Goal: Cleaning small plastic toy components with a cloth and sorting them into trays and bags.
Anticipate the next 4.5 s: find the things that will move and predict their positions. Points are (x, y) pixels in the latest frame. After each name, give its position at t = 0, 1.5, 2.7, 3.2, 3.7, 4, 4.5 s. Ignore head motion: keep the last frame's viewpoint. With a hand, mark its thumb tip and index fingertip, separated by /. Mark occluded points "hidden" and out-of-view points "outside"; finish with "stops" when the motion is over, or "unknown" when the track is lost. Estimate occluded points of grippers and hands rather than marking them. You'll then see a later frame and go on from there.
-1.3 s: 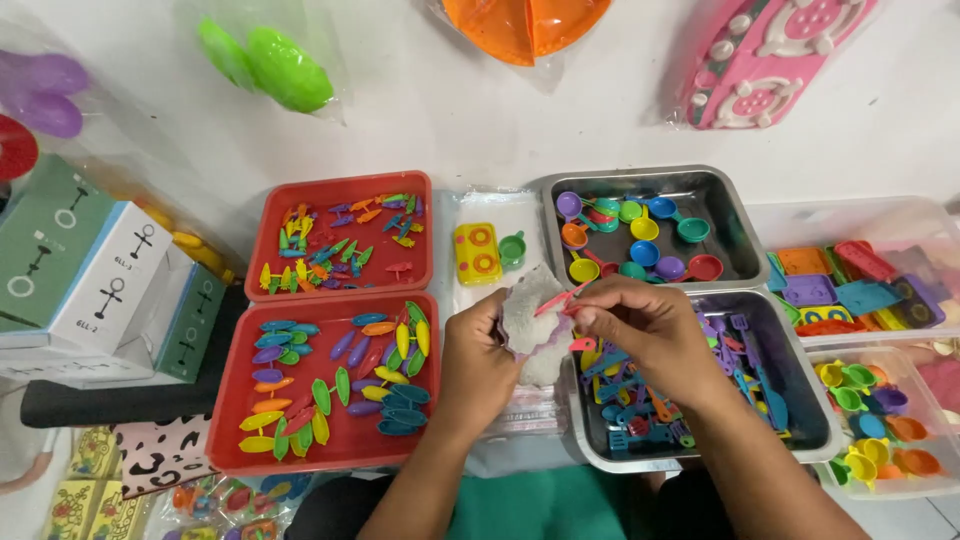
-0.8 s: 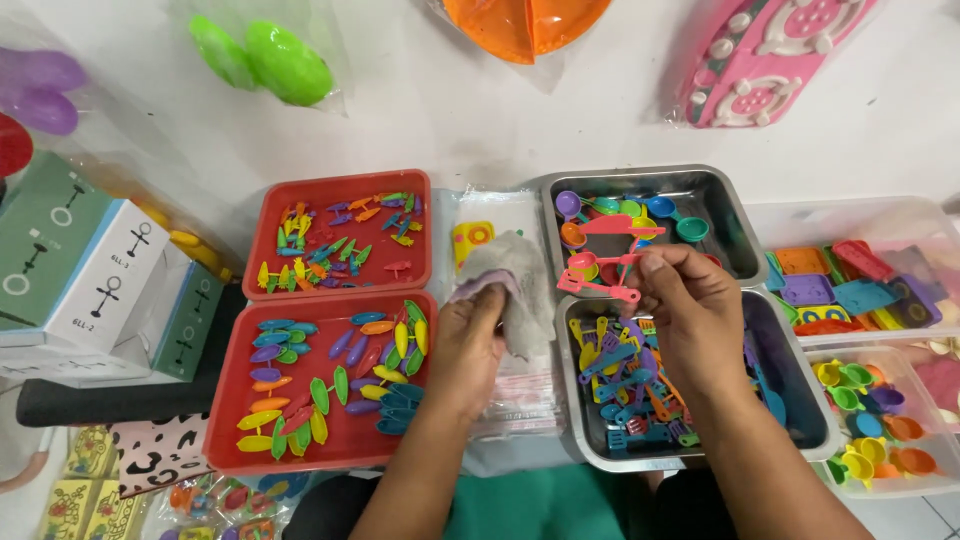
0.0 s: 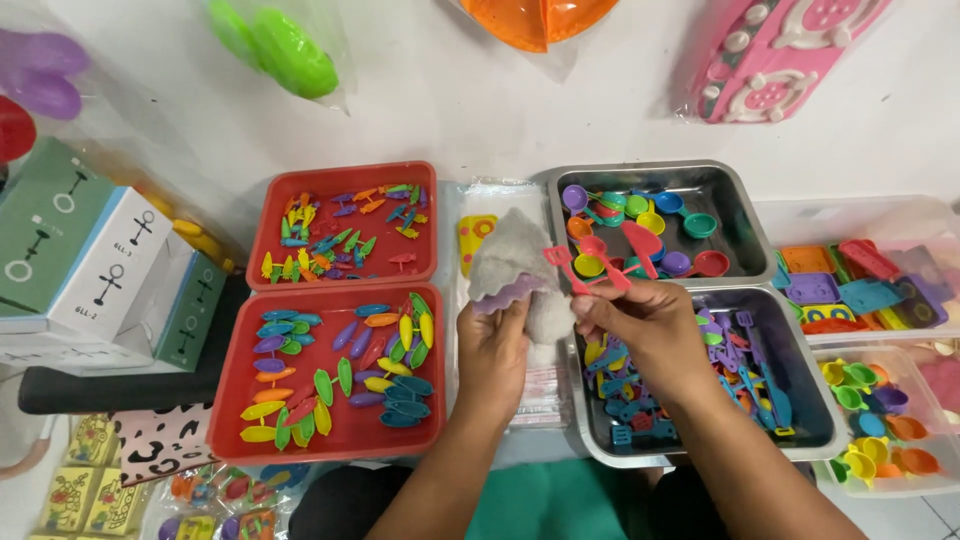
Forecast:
grey and purple cloth: (513, 274) (561, 329) (520, 291) (563, 363) (628, 285) (623, 290) (605, 294)
pink toy utensil set: (603, 262) (582, 288) hidden (472, 265) stops
left hand: (525, 295)/(534, 272) (577, 313)/(576, 298) (522, 302)/(496, 330) (553, 374)/(540, 360) (362, 277)/(360, 249) (318, 249)/(322, 232) (348, 235)/(341, 235)
right hand: (582, 306)/(580, 298) (587, 303)/(592, 283) (556, 314)/(548, 288) (589, 372)/(575, 334) (664, 263)/(648, 256) (651, 272)/(635, 261) (629, 276)/(613, 268)

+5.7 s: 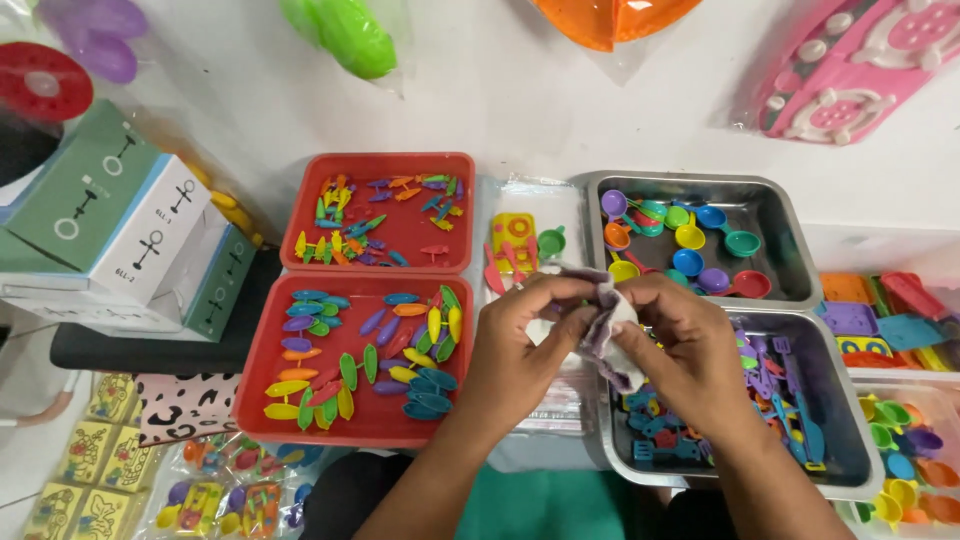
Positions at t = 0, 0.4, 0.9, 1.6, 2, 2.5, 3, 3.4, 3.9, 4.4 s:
grey and purple cloth: (609, 327) (623, 351) (627, 339) (632, 340) (639, 329) (621, 310) (650, 310) (656, 312) (641, 312) (636, 309)
small green toy vegetable pair: (570, 306) hidden hidden hidden hidden (607, 296) (636, 289) (662, 302) (646, 302) (634, 292)
left hand: (603, 313)/(607, 293) (602, 342)/(615, 320) (607, 337)/(612, 306) (611, 328)/(614, 305) (613, 333)/(601, 305) (611, 307)/(598, 282) (637, 331)/(635, 298) (626, 331)/(628, 292) (616, 334)/(617, 300) (608, 330)/(608, 307)
right hand: (610, 327)/(609, 312) (619, 357)/(614, 338) (626, 344)/(623, 318) (624, 343)/(631, 319) (653, 313)/(645, 314) (615, 324)/(614, 295) (632, 324)/(649, 307) (637, 327)/(652, 295) (641, 321)/(641, 303) (649, 315)/(640, 293)

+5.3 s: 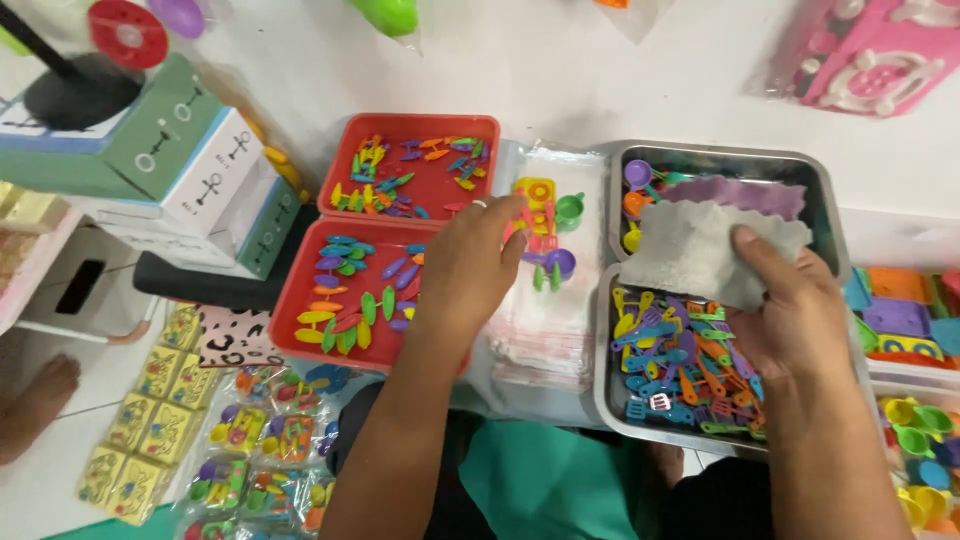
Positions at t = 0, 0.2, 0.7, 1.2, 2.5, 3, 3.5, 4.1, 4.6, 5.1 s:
grey and purple cloth: (717, 243) (719, 240) (671, 252) (662, 252) (648, 273) (639, 286) (640, 298) (645, 281) (657, 257) (644, 256)
purple toy eggplant pair: (401, 272) hidden hidden hidden hidden hidden hidden hidden (619, 258) (626, 271)
left hand: (520, 237)/(518, 202) (404, 229)/(408, 196) (388, 270)/(388, 260) (379, 270)/(376, 260) (608, 301)/(624, 261) (621, 298)/(631, 254) (628, 289)/(629, 271) (619, 301)/(647, 250) (617, 272)/(618, 250) (631, 283)/(635, 256)
right hand: (756, 236)/(741, 238) (753, 236)/(747, 221) (684, 257)/(684, 241) (678, 258)/(672, 238) (646, 273)/(635, 284) (619, 304)/(631, 290) (630, 311)/(628, 296) (648, 283)/(646, 277) (696, 249)/(668, 268) (636, 289)/(635, 257)

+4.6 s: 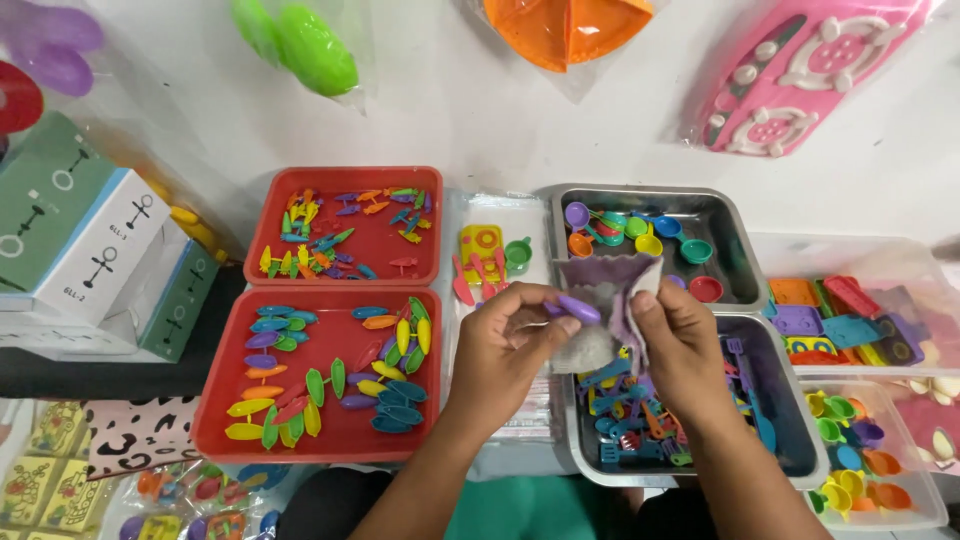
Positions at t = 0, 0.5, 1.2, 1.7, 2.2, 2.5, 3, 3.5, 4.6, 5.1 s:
grey and purple cloth: (607, 305) (595, 305) (620, 333) (632, 319) (635, 337) (652, 315) (597, 295) (564, 311) (563, 374) (583, 338)
purple toy eggplant pair: (573, 309) (579, 319) (600, 316) (599, 331) (602, 321) (532, 310) hidden hidden (495, 307) (495, 307)
left hand: (576, 326)/(573, 303) (589, 335)/(590, 309) (574, 352)/(578, 283) (607, 352)/(609, 309) (611, 336)/(605, 315) (532, 316)/(530, 292) (579, 307)/(579, 295) (561, 307)/(549, 297) (609, 366)/(566, 371) (572, 343)/(566, 328)
right hand: (643, 294)/(618, 314) (592, 337)/(587, 306) (627, 315)/(608, 316) (629, 307)/(612, 327) (633, 303)/(627, 357) (696, 269)/(671, 300) (598, 334)/(609, 279) (611, 366)/(613, 249) (570, 404)/(592, 379) (580, 390)/(578, 318)

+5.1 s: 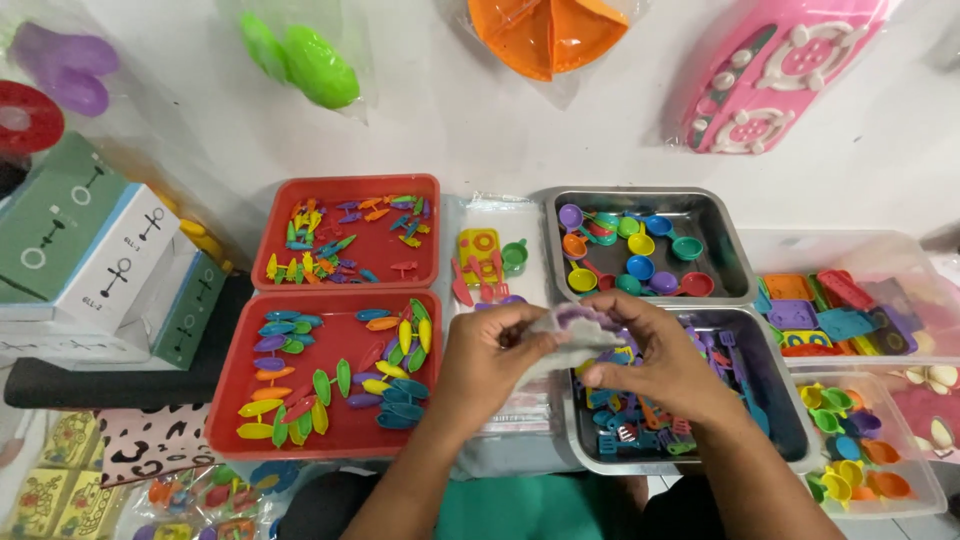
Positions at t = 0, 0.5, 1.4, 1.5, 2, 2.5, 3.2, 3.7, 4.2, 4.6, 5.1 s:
grey and purple cloth: (576, 336) (620, 241) (545, 203) stops
clear plastic bag: hidden hidden hidden hidden (504, 363) (508, 360) (525, 350) (518, 340) (534, 378) (513, 386) (507, 375)
purple toy pan: (513, 303) (513, 303) (484, 285) (482, 290) (481, 307) stops
left hand: (565, 340)/(559, 326) (532, 357)/(517, 323) (527, 409)/(520, 403) (503, 365)/(511, 358) (470, 337)/(492, 313) (485, 329)/(494, 326) (484, 329)/(494, 325) (463, 313)/(478, 295) (443, 305)/(469, 290) (490, 308)/(464, 260) (518, 339)/(523, 321)
right hand: (574, 386)/(571, 318) (634, 255)/(637, 240) (510, 314)/(507, 302) (511, 323)/(511, 312) (511, 354)/(510, 350) (511, 359)/(504, 345) (508, 321)/(499, 320) (504, 304)/(512, 302) (523, 397)/(514, 368) (529, 351)/(540, 343) (536, 341)/(548, 294)

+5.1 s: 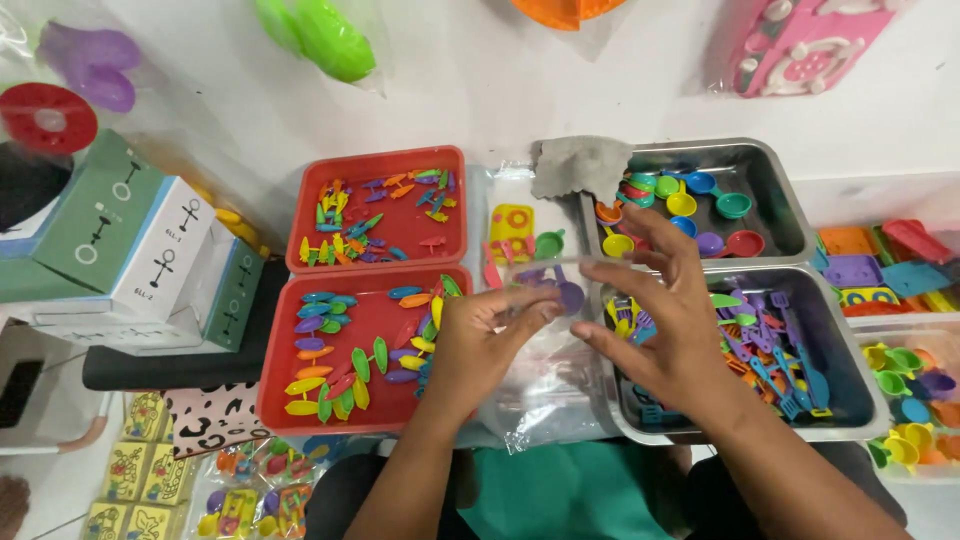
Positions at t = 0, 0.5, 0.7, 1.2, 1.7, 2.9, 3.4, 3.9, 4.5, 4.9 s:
clear plastic bag: (543, 353) (546, 391) (554, 434) (544, 413) (522, 344) (549, 372) (547, 375) (547, 368) stops
yellow toy stove: (511, 233) (511, 233) (511, 233) (512, 217) (676, 203) (597, 277) (588, 279) (596, 281) (596, 290) (593, 297)
left hand: (553, 315)/(557, 295) (542, 357)/(555, 348) (552, 394)/(563, 387) (551, 366)/(559, 359) (517, 301)/(531, 286) (570, 341)/(576, 337) (573, 339)/(586, 330) (571, 331)/(582, 323) stops
right hand: (572, 316)/(583, 266) (617, 237)/(618, 211) (524, 219)/(524, 195) (518, 219)/(530, 189) (710, 211)/(680, 157) (617, 287)/(607, 219) (608, 292)/(607, 225) (612, 287)/(607, 229) (607, 295)/(603, 250) (606, 303)/(588, 260)

